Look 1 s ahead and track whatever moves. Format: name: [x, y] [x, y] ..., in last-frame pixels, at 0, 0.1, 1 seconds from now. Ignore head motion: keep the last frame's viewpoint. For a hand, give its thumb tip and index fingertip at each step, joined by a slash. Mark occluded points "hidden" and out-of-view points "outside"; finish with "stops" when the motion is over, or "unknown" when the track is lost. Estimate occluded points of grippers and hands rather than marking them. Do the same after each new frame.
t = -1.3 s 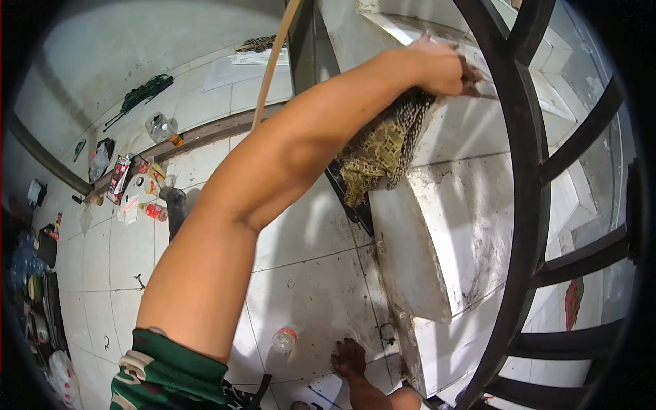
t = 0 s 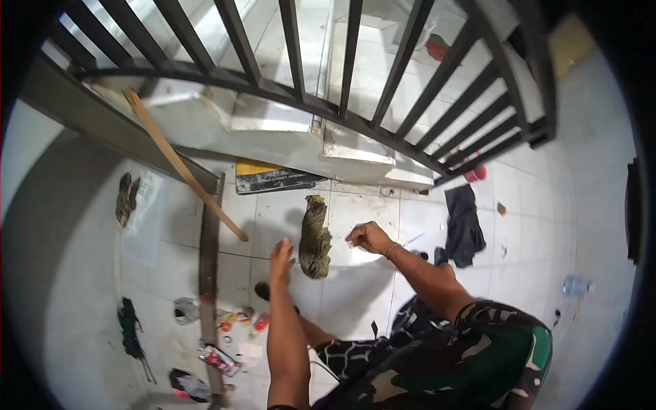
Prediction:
left hand: [286, 242]/[286, 240] [284, 230]/[292, 231] outside
right hand: [351, 240]/[349, 237] [338, 242]/[333, 236] outside/[488, 390]

